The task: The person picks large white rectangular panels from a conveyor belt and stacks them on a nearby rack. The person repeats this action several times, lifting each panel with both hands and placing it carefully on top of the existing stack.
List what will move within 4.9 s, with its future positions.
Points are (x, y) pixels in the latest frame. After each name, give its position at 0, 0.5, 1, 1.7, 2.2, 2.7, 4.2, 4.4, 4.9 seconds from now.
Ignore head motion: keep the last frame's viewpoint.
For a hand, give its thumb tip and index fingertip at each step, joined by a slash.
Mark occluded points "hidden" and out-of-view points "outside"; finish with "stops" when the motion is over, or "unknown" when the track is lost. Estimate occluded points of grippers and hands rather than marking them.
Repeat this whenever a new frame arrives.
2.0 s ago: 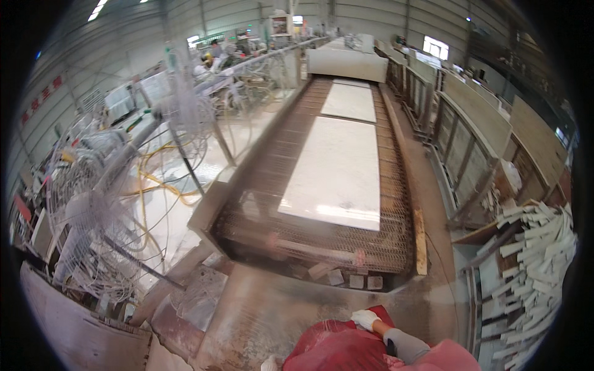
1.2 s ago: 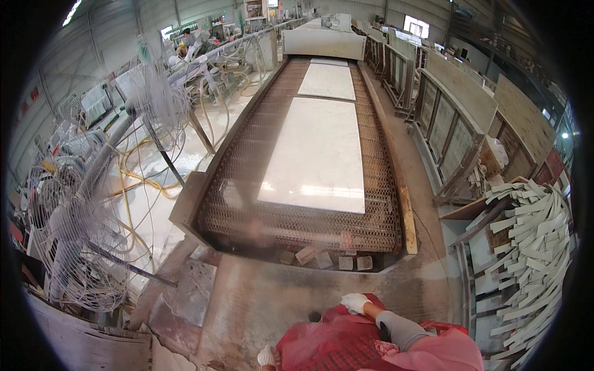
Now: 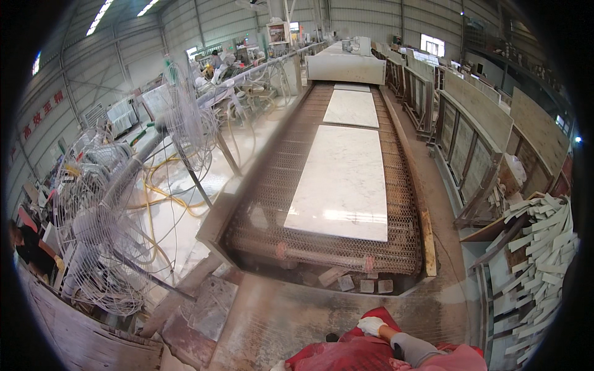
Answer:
left hand: (286, 360)/(289, 364) (284, 361)/(291, 366) (290, 366)/(291, 368) (286, 364)/(291, 366) (288, 364)/(292, 368) (286, 362)/(290, 366) (280, 351)/(286, 355) (276, 340)/(285, 342) (290, 328)/(297, 324)

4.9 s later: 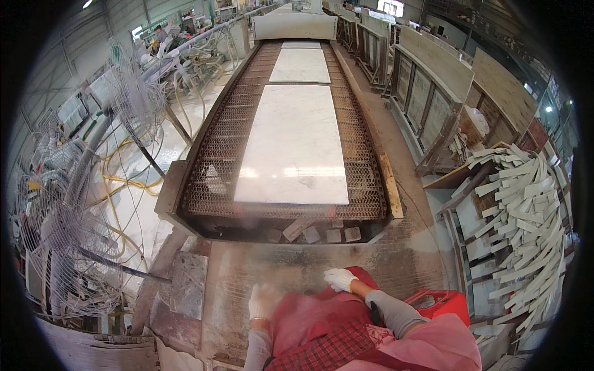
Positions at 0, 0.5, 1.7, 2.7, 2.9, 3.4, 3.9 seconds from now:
large white marble panel: (294, 138) (294, 138) (294, 138) (294, 138) (294, 136) (295, 139) (281, 160)
left hand: (264, 290)/(270, 284) (256, 301)/(267, 297) (267, 240)/(277, 240) (278, 221)/(290, 221) (285, 220)/(296, 219) (301, 227)/(298, 223) (243, 252)/(247, 248)
right hand: (332, 288)/(330, 284) (325, 291)/(321, 286) (351, 205)/(357, 198) (345, 206)/(352, 199) (347, 204)/(354, 201) (343, 210)/(347, 205) (302, 271)/(303, 272)

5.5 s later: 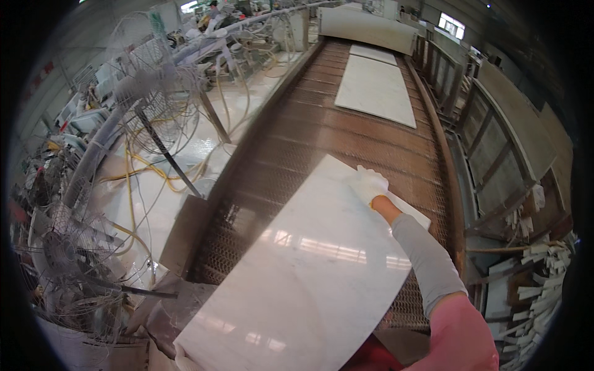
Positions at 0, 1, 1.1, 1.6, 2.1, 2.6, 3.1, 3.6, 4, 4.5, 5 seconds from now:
large white marble panel: (311, 264) (300, 361) outside outside hidden hidden hidden outside outside stops
left hand: (179, 346)/(189, 341) outside outside unknown
right hand: (353, 177)/(360, 172) (390, 123)/(379, 128) (416, 116)/(394, 118) outside outside outside outside outside outside outside outside

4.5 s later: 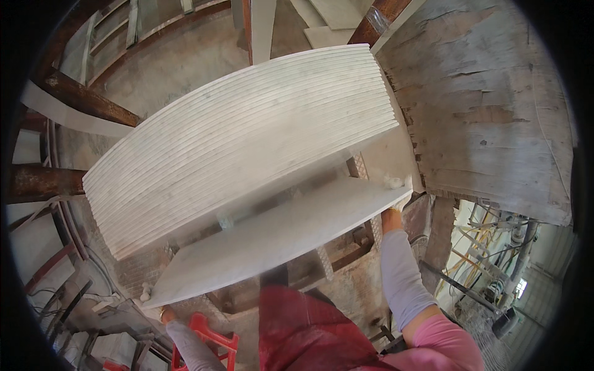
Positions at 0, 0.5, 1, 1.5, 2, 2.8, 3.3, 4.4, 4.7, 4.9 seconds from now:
large white marble panel: (277, 237) (274, 243) (272, 240) (275, 239) (273, 229) (261, 224) (251, 194) (251, 194) (255, 197) (254, 200)
left hand: (137, 296)/(141, 287) (144, 301)/(154, 284) (186, 287)/(191, 276) (201, 283)/(199, 272) (196, 274)/(192, 263) (188, 263)/(191, 254) (215, 251)/(226, 248) (130, 265)/(119, 269) (113, 246)/(121, 242) (115, 247)/(123, 245)
right hand: (408, 178)/(394, 173) (409, 193)/(394, 179) (338, 227)/(335, 214) (342, 225)/(340, 213) (340, 210)/(335, 198) (341, 194)/(334, 189) (353, 226)/(350, 227) (367, 238)/(363, 235) (372, 176)/(367, 180) (371, 153)/(371, 169)

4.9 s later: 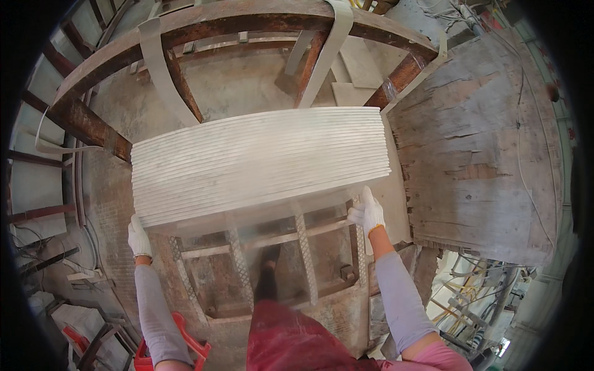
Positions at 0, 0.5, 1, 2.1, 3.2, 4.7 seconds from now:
large white marble panel: (266, 214) (269, 233) (277, 240) (281, 199) stops
left hand: (133, 216)/(139, 219) (143, 253)/(145, 251) (167, 267)/(166, 259) (181, 241)/(194, 249) (253, 286)/(256, 287) (304, 311)/(295, 307)
right hand: (367, 188)/(366, 201) (358, 203)/(349, 206) (345, 236)/(345, 227) (326, 252)/(323, 252) (364, 331)/(363, 331) outside

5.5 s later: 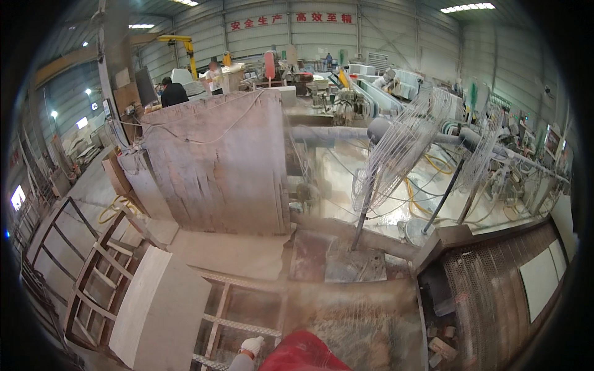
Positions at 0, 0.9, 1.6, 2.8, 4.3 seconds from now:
left hand: (261, 339)/(262, 344) (263, 341)/(262, 344) (296, 326)/(294, 327) (311, 329)/(310, 333) (300, 342)/(298, 345)
right hand: outside (371, 342)/(370, 344) (395, 353)/(393, 355) outside outside

